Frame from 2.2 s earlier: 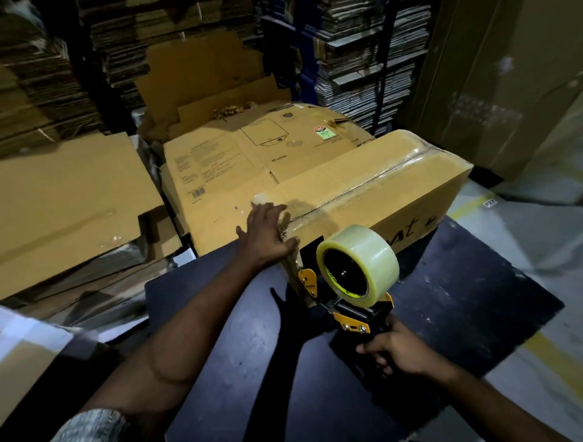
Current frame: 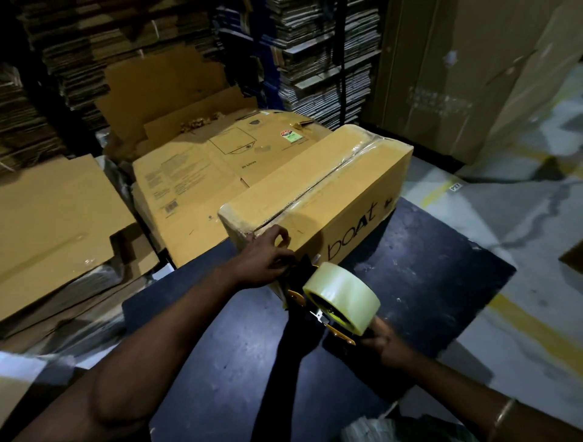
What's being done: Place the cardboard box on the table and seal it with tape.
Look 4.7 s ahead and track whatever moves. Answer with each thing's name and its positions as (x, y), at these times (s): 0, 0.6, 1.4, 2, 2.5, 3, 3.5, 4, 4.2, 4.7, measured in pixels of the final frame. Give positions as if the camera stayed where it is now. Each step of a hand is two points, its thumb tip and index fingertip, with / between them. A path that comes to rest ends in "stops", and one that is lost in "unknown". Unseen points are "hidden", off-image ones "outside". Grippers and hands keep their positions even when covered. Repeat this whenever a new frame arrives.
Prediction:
brown cardboard box with boAt logo: (321, 202) (317, 202) (315, 205) (309, 208) (308, 257) (314, 272) (316, 267) stops
yellow and black tape dispenser with clear tape roll: (335, 308) (329, 299) (369, 276) (381, 251) (343, 214) (278, 212) (274, 218) (276, 217) (274, 217) (280, 214)
left hand: (289, 265)/(295, 259) (289, 269)/(298, 261) (300, 270)/(304, 255) (298, 264)/(297, 228) (266, 318)/(271, 283) (191, 337)/(187, 313) (193, 317)/(189, 300) (203, 319)/(221, 309) (186, 310)/(193, 299) (230, 281)/(233, 283)
right hand: (353, 348)/(344, 320) (339, 347)/(339, 322) (359, 322)/(366, 314) (362, 302)/(373, 297) (316, 280)/(333, 290) (269, 277)/(278, 287) (267, 285)/(281, 291) (271, 281)/(279, 285) stops

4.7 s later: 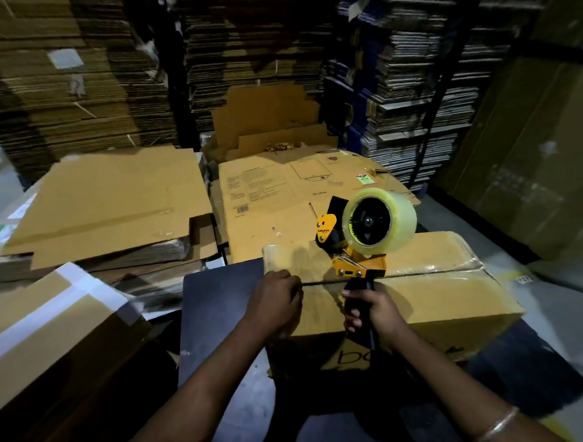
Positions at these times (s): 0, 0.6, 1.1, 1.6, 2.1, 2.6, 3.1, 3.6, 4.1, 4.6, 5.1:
brown cardboard box with boAt logo: (387, 296) (387, 303) (382, 299) (400, 298) (406, 285) (410, 278) (412, 274) (411, 276) (397, 275) (396, 276) (386, 278)
yellow and black tape dispenser with clear tape roll: (366, 242) (428, 245) (495, 237) (510, 239) (550, 232) (563, 236) (562, 238) (552, 241) (536, 255) (522, 252) (516, 251)
left hand: (300, 286)/(299, 289) (338, 281)/(339, 280) (399, 276)/(390, 276) (443, 272)/(440, 270) (463, 268)/(453, 258) (487, 264)/(475, 267) (468, 243)/(478, 255) (472, 249)/(482, 254) (460, 232)/(457, 236) (454, 221)/(451, 223) (451, 227)/(440, 228)
right hand: (340, 294)/(347, 301) (394, 289)/(404, 299) (474, 284)/(485, 287) (494, 282)/(500, 287) (520, 270)/(535, 284) (525, 272)/(535, 284) (524, 273)/(534, 287) (520, 279)/(530, 288) (513, 300)/(527, 305) (506, 292)/(506, 297) (502, 292)/(510, 296)

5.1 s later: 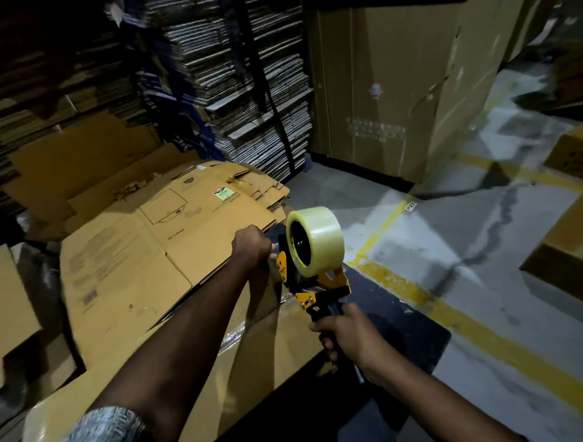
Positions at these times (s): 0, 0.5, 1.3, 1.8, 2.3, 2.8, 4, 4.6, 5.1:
brown cardboard box with boAt logo: (196, 369) (196, 363) (197, 371) (193, 378) (187, 382) (185, 369) (182, 374) (180, 384) (181, 378)
yellow and black tape dispenser with clear tape roll: (313, 266) (307, 258) (305, 258) (343, 298) (368, 330) (339, 288) (347, 286) (362, 312) (374, 335)
left hand: (272, 246)/(263, 251) (266, 245)/(256, 251) (267, 248)/(264, 258) (272, 248)/(264, 258) (281, 271)/(287, 265) (259, 263)/(261, 253) (302, 284)/(303, 277) (303, 284)/(311, 279) (316, 296)/(324, 287)
right hand: (311, 326)/(323, 321) (306, 315)/(315, 314) (309, 314)/(320, 310) (362, 375)/(374, 374) (388, 424)/(395, 419) (357, 363)/(365, 354) (374, 357)/(372, 341) (396, 379)/(378, 346) (415, 398)/(388, 360)

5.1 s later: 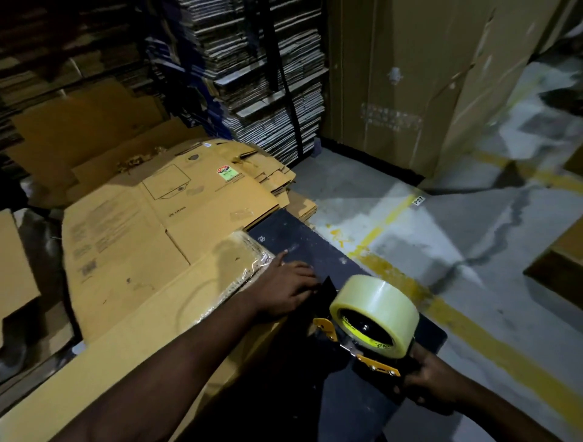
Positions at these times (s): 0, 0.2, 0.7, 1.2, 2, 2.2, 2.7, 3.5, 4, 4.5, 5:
brown cardboard box with boAt logo: (169, 360) (173, 353) (174, 352) (176, 356) (157, 376) (139, 398) (130, 413) (121, 421) (116, 430) (115, 429) (116, 422)
yellow and black tape dispenser with clear tape roll: (369, 333) (368, 332) (362, 328) (379, 310) (337, 295) (330, 292) (328, 295) stops
left hand: (313, 287)/(322, 279) (316, 288)/(323, 281) (309, 291)/(318, 286) (324, 287)/(326, 285) (308, 319)/(305, 316) (299, 337)/(294, 314) (298, 331)/(299, 324) (286, 300)/(290, 297) (295, 344)/(278, 318) (289, 338)/(283, 319) (236, 316)/(237, 297)
right hand: (404, 399)/(380, 357) (395, 401)/(376, 348) (375, 393)/(372, 353) (385, 381)/(382, 342) (362, 319)/(369, 312) (355, 320)/(361, 312) (350, 320)/(359, 314) (296, 321)/(293, 306) (275, 323)/(262, 321) (283, 342)/(277, 331) (237, 298)/(241, 277)

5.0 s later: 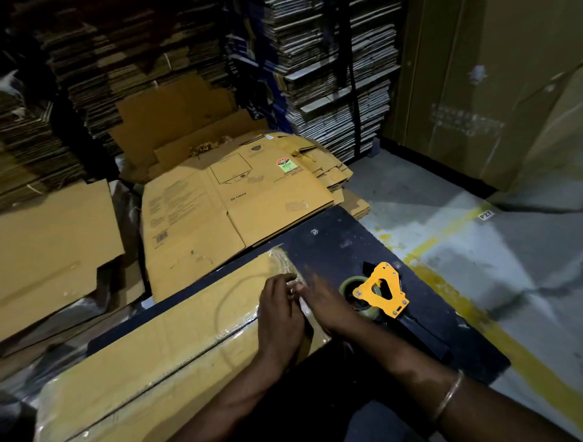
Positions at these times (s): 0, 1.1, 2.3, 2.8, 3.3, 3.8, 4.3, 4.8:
brown cardboard box with boAt logo: (191, 365) (208, 340) (205, 344) (198, 360) (190, 367) (184, 373) (169, 386) (168, 396)
left hand: (294, 297)/(297, 280) (282, 264)/(285, 248) (283, 256)/(275, 262) (283, 253)/(272, 252) (283, 255)/(272, 245) (274, 250)/(278, 251) (235, 355)/(237, 328) (235, 378)/(224, 334)
right hand: (296, 281)/(300, 263) (297, 279)/(294, 277) (291, 288)/(290, 282) (274, 269)/(286, 260) (298, 303)/(301, 281) (309, 318)/(309, 298) (267, 346)/(280, 296) (254, 352)/(266, 292)

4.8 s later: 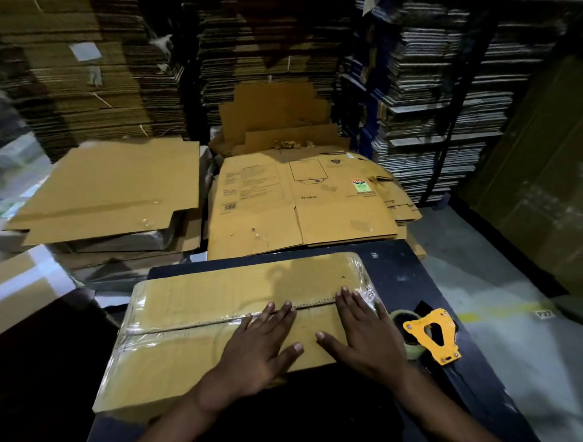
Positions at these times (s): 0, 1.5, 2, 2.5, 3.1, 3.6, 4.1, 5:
left hand: (300, 345)/(297, 306) (214, 361)/(214, 323) (216, 369)/(210, 340) (213, 367)/(206, 347) (148, 372)/(151, 348) (103, 388)/(102, 358) (99, 417)/(116, 393) (120, 417)/(119, 397)
right hand: (322, 331)/(341, 286) (317, 332)/(329, 308) (229, 357)/(245, 332) (212, 365)/(225, 327) (213, 358)/(236, 317) (152, 386)/(201, 322) (126, 401)/(152, 342) (109, 430)/(124, 379)

